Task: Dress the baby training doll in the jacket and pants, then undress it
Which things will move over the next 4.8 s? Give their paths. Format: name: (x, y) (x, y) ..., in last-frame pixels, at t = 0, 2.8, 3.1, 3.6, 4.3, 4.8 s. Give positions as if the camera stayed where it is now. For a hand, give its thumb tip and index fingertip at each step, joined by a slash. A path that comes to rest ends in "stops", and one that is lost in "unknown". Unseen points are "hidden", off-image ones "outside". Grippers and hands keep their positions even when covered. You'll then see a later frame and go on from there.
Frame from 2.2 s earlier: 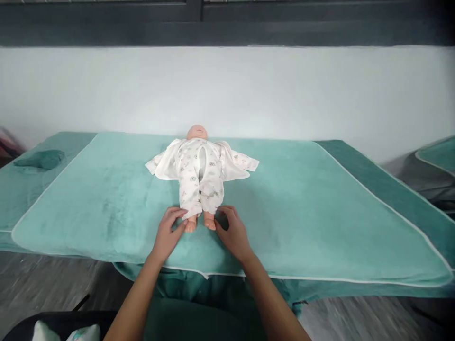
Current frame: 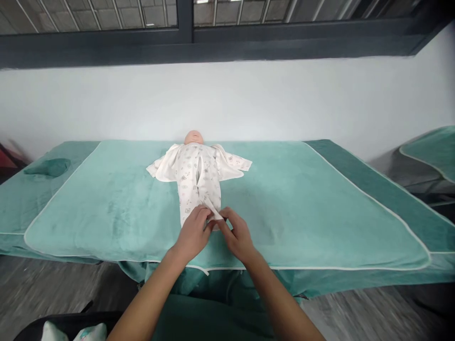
white printed baby jacket: (198, 159) (198, 159) (197, 162) (195, 162) (186, 163) (190, 166)
white printed baby pants: (199, 187) (201, 198) stops
left hand: (209, 222)/(213, 219) (176, 198)/(178, 201) (160, 186)/(162, 182) (160, 187)/(164, 183) (161, 186)/(164, 183) (160, 178)/(153, 176)
right hand: (219, 218)/(217, 222) (218, 199)/(216, 204) (222, 172)/(224, 163) (226, 157)/(229, 164) (204, 158)/(211, 167) (197, 154)/(195, 151)

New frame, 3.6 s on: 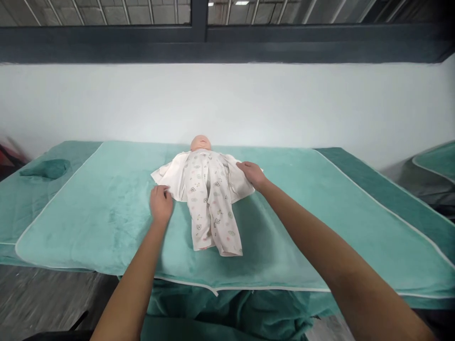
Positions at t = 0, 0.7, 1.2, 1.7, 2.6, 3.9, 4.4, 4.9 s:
left hand: (165, 193)/(169, 189) (166, 193)/(170, 189) (165, 184)/(158, 181) (163, 183)/(164, 182) (168, 183)/(168, 182) (178, 176)/(175, 166) (164, 170)/(166, 160) (204, 150)/(204, 151)
right hand: (236, 163)/(240, 171) (215, 165)/(222, 175) (206, 159)/(204, 156) (214, 185)/(214, 176) (208, 157)/(210, 159) (208, 157)/(213, 155) (213, 152)/(212, 155) (213, 150)/(210, 153)

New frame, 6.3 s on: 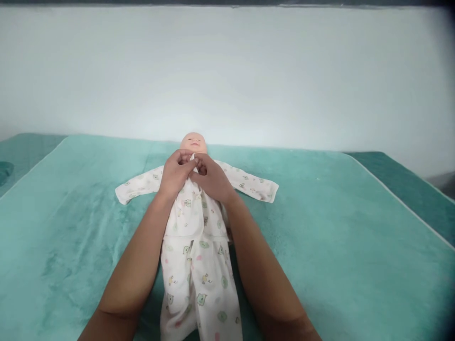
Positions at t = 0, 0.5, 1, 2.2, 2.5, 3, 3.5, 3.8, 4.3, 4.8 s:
left hand: (198, 160)/(195, 155) (196, 165)/(194, 155) (190, 166)/(194, 155) (193, 178)/(193, 179) (192, 177)/(194, 179) (194, 179)/(196, 181) (190, 177)/(193, 178) (190, 178)/(191, 171) (190, 179)/(192, 176) (195, 196)/(191, 204)
right hand: (192, 172)/(190, 165) (197, 166)/(196, 161) (202, 163)/(200, 159) (201, 182)/(196, 177) (199, 185)/(196, 177) (194, 192)/(193, 176) (199, 185)/(197, 182) (198, 185)/(197, 182) (198, 186)/(198, 180) (199, 200)/(207, 206)

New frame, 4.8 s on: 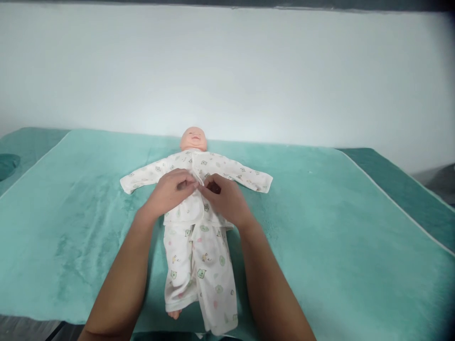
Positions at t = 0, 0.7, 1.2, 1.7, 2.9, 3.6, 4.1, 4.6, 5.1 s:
left hand: (197, 183)/(193, 191) (199, 186)/(192, 193) (199, 185)/(190, 194) (197, 182)/(186, 193) (165, 233)/(174, 221) (135, 223)/(143, 211) (123, 189)/(127, 175) (119, 186)/(127, 170) (143, 252)/(151, 237)
right hand: (200, 187)/(208, 192) (203, 186)/(204, 188) (202, 188)/(200, 188) (198, 194)/(202, 189) (210, 232)/(206, 224) (219, 220)/(214, 211) (256, 183)/(258, 175) (255, 178)/(250, 170) (236, 291)/(232, 274)

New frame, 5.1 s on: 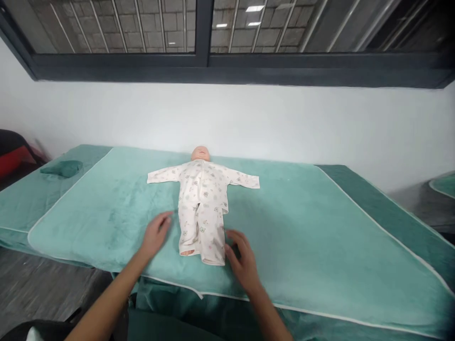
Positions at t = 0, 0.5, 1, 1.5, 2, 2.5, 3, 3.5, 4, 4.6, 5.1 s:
bundle of white clothes with teal print: (35, 334) (35, 334) (35, 334) (35, 334) (35, 334) (35, 334) (35, 334) (47, 315) (57, 300) (150, 252) (265, 203)
left hand: (166, 220)/(171, 214) (184, 255)/(190, 238) (171, 264)/(177, 251) (170, 250)/(174, 251) (184, 189)/(184, 183) (175, 190)/(171, 186) (113, 293)/(111, 284) unknown
right hand: (226, 246)/(224, 234) (199, 249)/(191, 247) (203, 263)/(201, 252) (213, 270)/(214, 274) (212, 184)/(215, 176) (243, 188)/(241, 186) (282, 272)/(276, 268) (231, 313)/(219, 310) (235, 340)/(211, 321) (146, 276)/(158, 227) (264, 222)/(274, 205)

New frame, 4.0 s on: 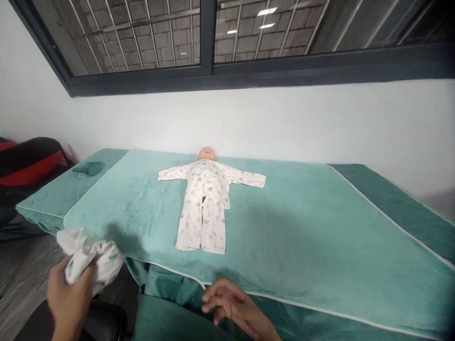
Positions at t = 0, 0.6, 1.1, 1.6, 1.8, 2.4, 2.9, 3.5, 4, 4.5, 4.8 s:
bundle of white clothes with teal print: (90, 258) (156, 228) (264, 196) (265, 207) (278, 210) stops
left hand: (94, 261)/(78, 256) (161, 225)/(158, 213) (169, 228)/(170, 222) (182, 206)/(184, 204) (199, 177)/(204, 172) (204, 163)/(208, 161) (205, 170)/(209, 168) (205, 170)/(209, 169) (204, 171)/(208, 171) (207, 177)/(210, 177) (209, 179)/(206, 181)
right hand: (229, 307)/(210, 293) (156, 249)/(166, 213) (262, 211)/(272, 196) (252, 219)/(250, 207) (209, 177)/(207, 173) (210, 160)/(212, 163) (214, 170)/(212, 165) (211, 169)/(211, 168) (212, 166)/(209, 169) (211, 171)/(212, 176) (211, 171)/(210, 176)

